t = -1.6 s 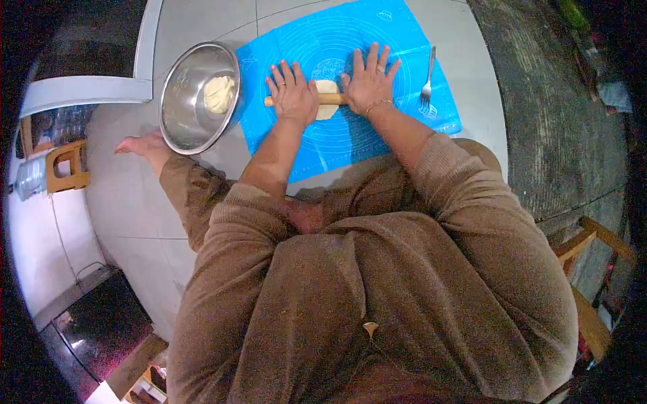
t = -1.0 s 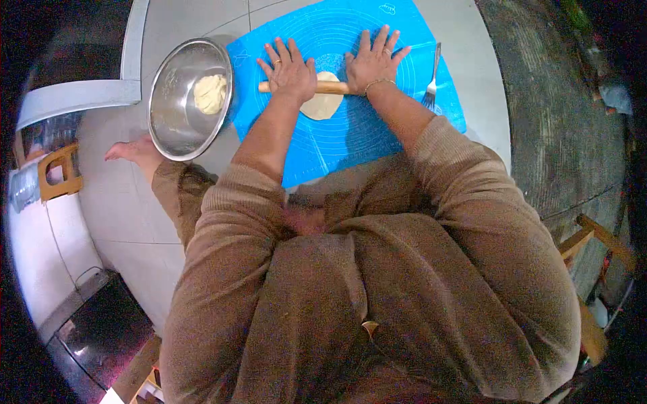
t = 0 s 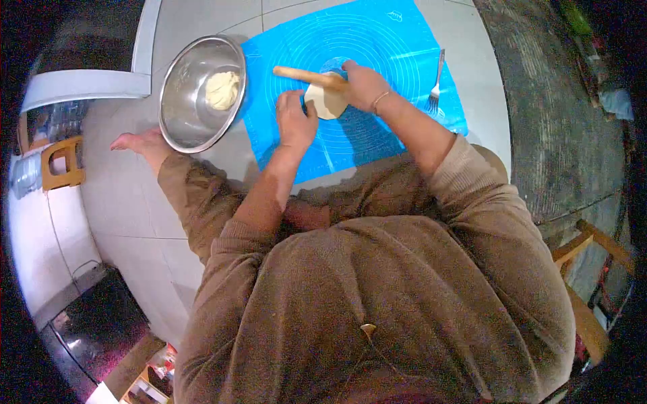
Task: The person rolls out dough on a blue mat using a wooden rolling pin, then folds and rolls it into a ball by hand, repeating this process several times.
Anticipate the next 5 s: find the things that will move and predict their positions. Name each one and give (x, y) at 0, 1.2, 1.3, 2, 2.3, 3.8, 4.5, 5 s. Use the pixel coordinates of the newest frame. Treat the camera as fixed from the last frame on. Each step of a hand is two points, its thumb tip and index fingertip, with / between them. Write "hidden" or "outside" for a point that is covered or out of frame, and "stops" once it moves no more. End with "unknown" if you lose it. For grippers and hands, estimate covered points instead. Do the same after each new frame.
wooden rolling pin: (332, 82) (403, 52) (383, 58) (329, 116) (326, 112) (329, 93) (361, 54) (381, 44)
flat round piece of dough: (327, 97) (326, 119) (326, 119) (324, 120) (323, 119) (325, 118) (325, 116) (324, 92)
left hand: (310, 101)/(300, 90) (326, 145)/(315, 140) (320, 149)/(306, 143) (314, 137)/(299, 114) (310, 131)/(298, 105) (307, 117)/(296, 106) (315, 109)/(300, 103) (326, 112)/(328, 114)
right hand: (343, 85)/(348, 74) (399, 54)/(398, 60) (382, 66)/(382, 65) (333, 121)/(338, 107) (330, 109)/(341, 78) (336, 102)/(339, 93) (352, 61)/(363, 68) (366, 44)/(376, 49)

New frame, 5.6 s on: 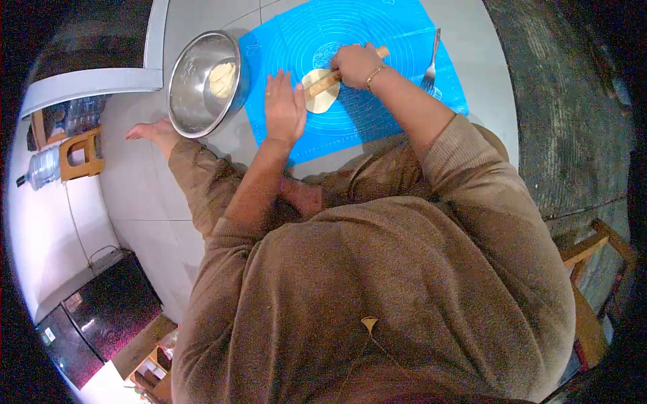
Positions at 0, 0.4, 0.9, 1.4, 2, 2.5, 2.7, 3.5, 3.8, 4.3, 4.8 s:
wooden rolling pin: (335, 78) (329, 78) (330, 84) (333, 89) (338, 94) (344, 100) (341, 101) (315, 75) (319, 77) (323, 83) (323, 89)
left hand: (299, 86)/(287, 76) (313, 92)/(289, 77) (322, 105)/(295, 83) (328, 123)/(304, 95) (334, 139)/(311, 109) (338, 157)/(323, 130) (319, 144)/(310, 123) (287, 104)/(286, 91) (289, 119)/(287, 94) (296, 134)/(292, 104) (302, 144)/(296, 114)
right hand: (347, 77)/(338, 72) (334, 55)/(345, 34) (339, 65)/(346, 39) unknown

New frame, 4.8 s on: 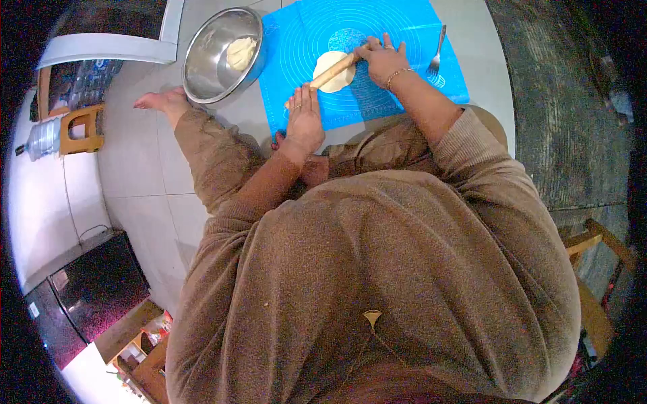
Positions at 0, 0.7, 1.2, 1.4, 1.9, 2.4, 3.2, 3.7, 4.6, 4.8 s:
wooden rolling pin: (336, 70) (341, 68) (341, 76) (342, 78) (343, 81) (346, 86) (367, 106) stops
left hand: (312, 117)/(309, 88) (326, 95)/(309, 72) (336, 114)/(320, 85) unknown
right hand: (375, 60)/(357, 51) (375, 61)/(366, 53) (361, 71)/(371, 64) (364, 71)/(373, 67) (368, 68)/(372, 64) (374, 72)/(376, 64) (385, 85)/(384, 78) (366, 53)/(373, 47) (364, 71)/(358, 66) (374, 96)/(370, 88)

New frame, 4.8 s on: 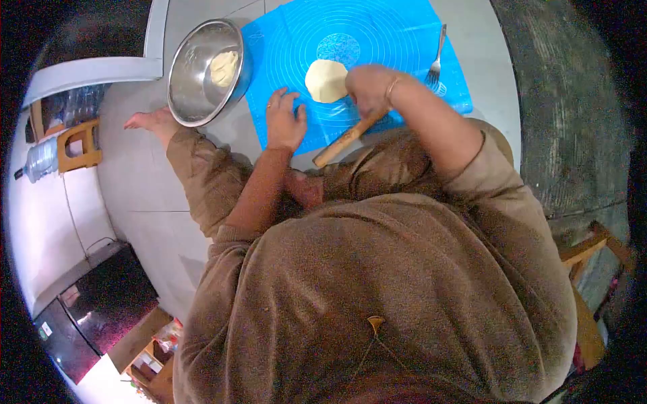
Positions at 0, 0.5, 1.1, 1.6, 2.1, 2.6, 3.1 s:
wooden rolling pin: (363, 124) (363, 101) (345, 91) (343, 90) (346, 70) (345, 74) (343, 77)
left hand: (300, 106)/(296, 95) (275, 106)/(257, 95) stops
right hand: (368, 112)/(363, 103) (359, 108)/(354, 99) (332, 99)/(321, 86) (311, 95)/(310, 65) (315, 57)/(321, 29) (314, 65)/(319, 33) (312, 69)/(318, 36)

